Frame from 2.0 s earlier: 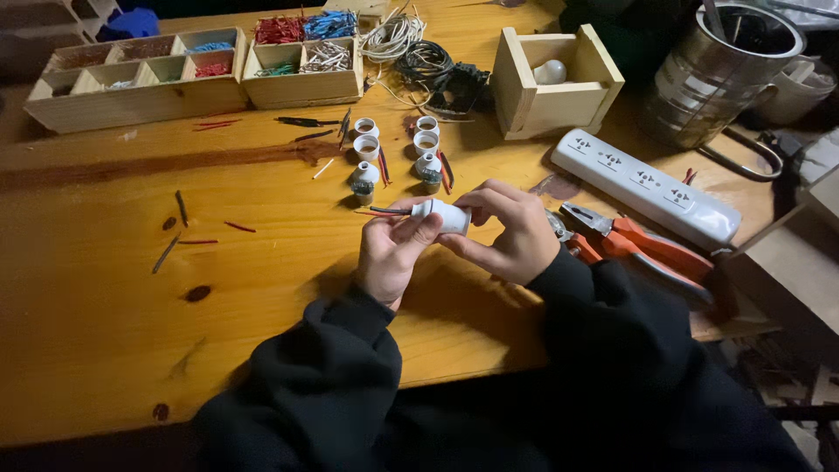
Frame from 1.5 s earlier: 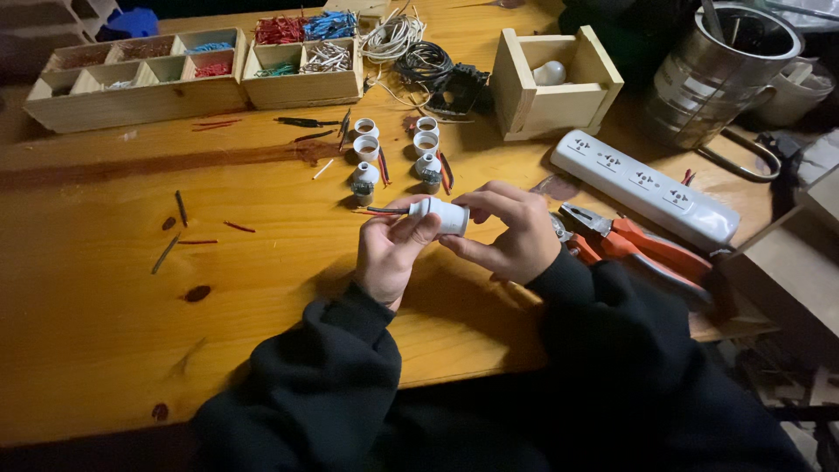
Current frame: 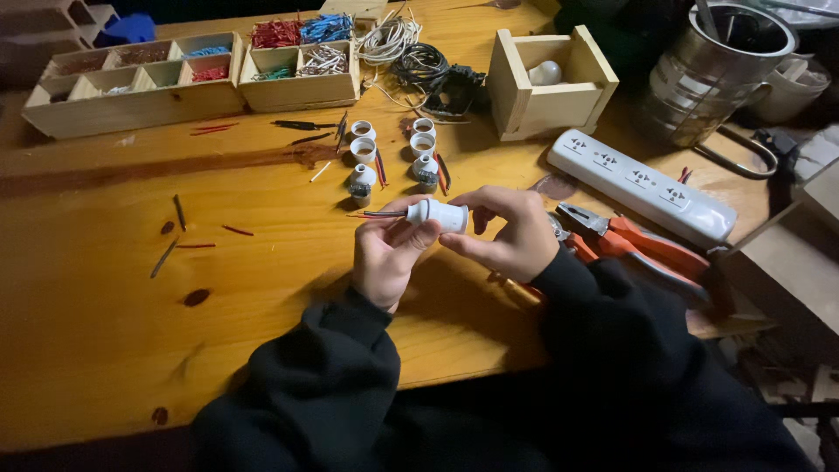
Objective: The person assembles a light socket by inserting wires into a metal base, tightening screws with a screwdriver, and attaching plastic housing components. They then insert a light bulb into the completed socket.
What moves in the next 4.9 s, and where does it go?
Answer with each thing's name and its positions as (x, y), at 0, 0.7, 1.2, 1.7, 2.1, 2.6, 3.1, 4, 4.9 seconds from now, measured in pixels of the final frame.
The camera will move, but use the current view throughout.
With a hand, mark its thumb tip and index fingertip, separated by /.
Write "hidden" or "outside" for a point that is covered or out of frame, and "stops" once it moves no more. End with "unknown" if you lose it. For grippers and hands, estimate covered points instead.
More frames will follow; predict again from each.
white light socket with wires: (433, 214) (441, 199) (440, 203) (458, 198) (469, 190) (469, 191) (469, 198) (461, 201) (457, 208)
white threaded socket ring: (459, 219) (469, 204) (466, 209) (487, 195) (494, 178) (494, 181) (489, 182) (473, 181) (465, 188)
left hand: (440, 221)/(429, 196) (421, 208)/(416, 195) (394, 197)/(397, 199) (413, 205)/(414, 210) (441, 220)/(437, 217) (441, 219)/(436, 219) (457, 229)/(456, 232) (459, 237)/(457, 232) (439, 211)/(455, 233)
right hand: (446, 240)/(454, 207) (448, 222)/(458, 191) (446, 227)/(460, 196) (465, 215)/(474, 186) (486, 196)/(482, 171) (460, 212)/(468, 167) (452, 230)/(464, 182) (447, 225)/(454, 192) (445, 217)/(453, 207)

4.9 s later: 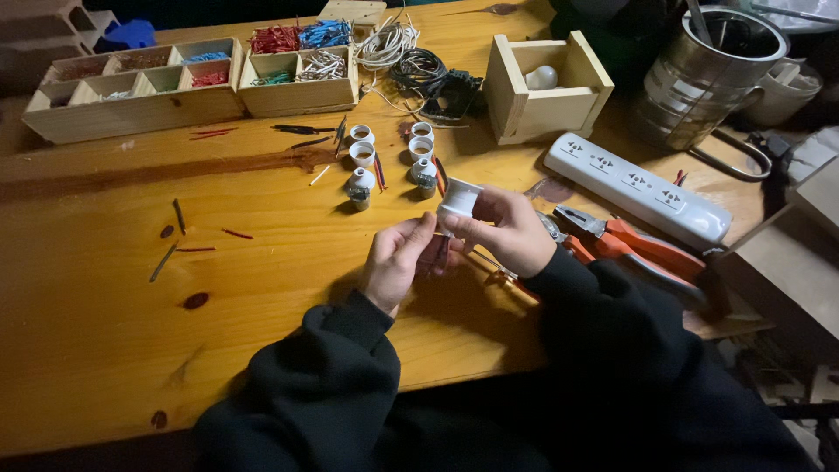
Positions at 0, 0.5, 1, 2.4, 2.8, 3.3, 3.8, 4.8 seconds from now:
white light socket with wires: (455, 211) (438, 218) (443, 186) (459, 178) (443, 185) (443, 232) (456, 246) (436, 248)
white threaded socket ring: (463, 191) (440, 197) (447, 160) (461, 159) (445, 161) (454, 209) (469, 228) (451, 239)
white light bulb: (541, 79) (541, 79) (541, 79) (540, 58) (518, 26) (490, 176) (490, 201) (470, 210)
left hand: (437, 214)/(452, 236) (437, 212)/(443, 229) (436, 173)/(444, 192) (448, 169)/(467, 190) (427, 168)/(448, 183) (439, 213)/(451, 224) (457, 227)/(461, 245) (442, 265)/(442, 259)
right hand: (442, 221)/(450, 211) (441, 232)/(451, 195) (546, 97)/(549, 80) (550, 56)/(556, 55) (508, 52)/(513, 24) (490, 191)/(466, 174) (488, 225)/(460, 211) (484, 221)/(460, 200)

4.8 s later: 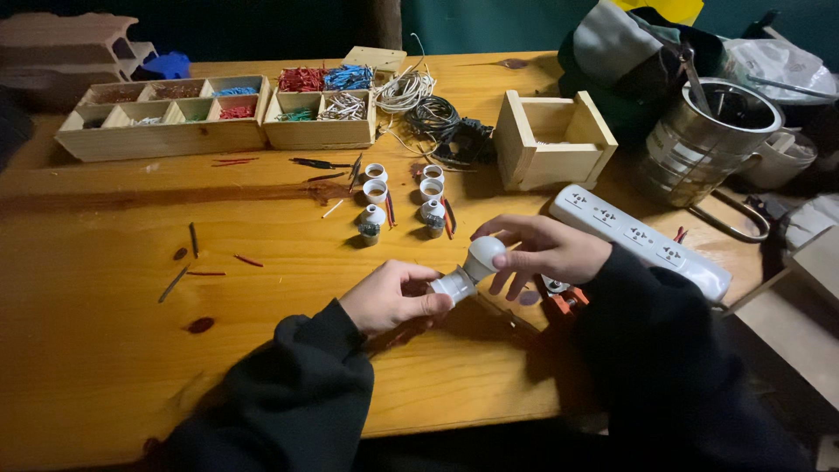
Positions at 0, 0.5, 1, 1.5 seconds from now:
left hand: (452, 307)/(452, 301) (450, 289)/(453, 283) (454, 295)/(454, 285) (454, 298)/(452, 287)
right hand: (497, 267)/(473, 245) (497, 271)/(479, 238) (491, 261)/(479, 238) (486, 247)/(486, 265)

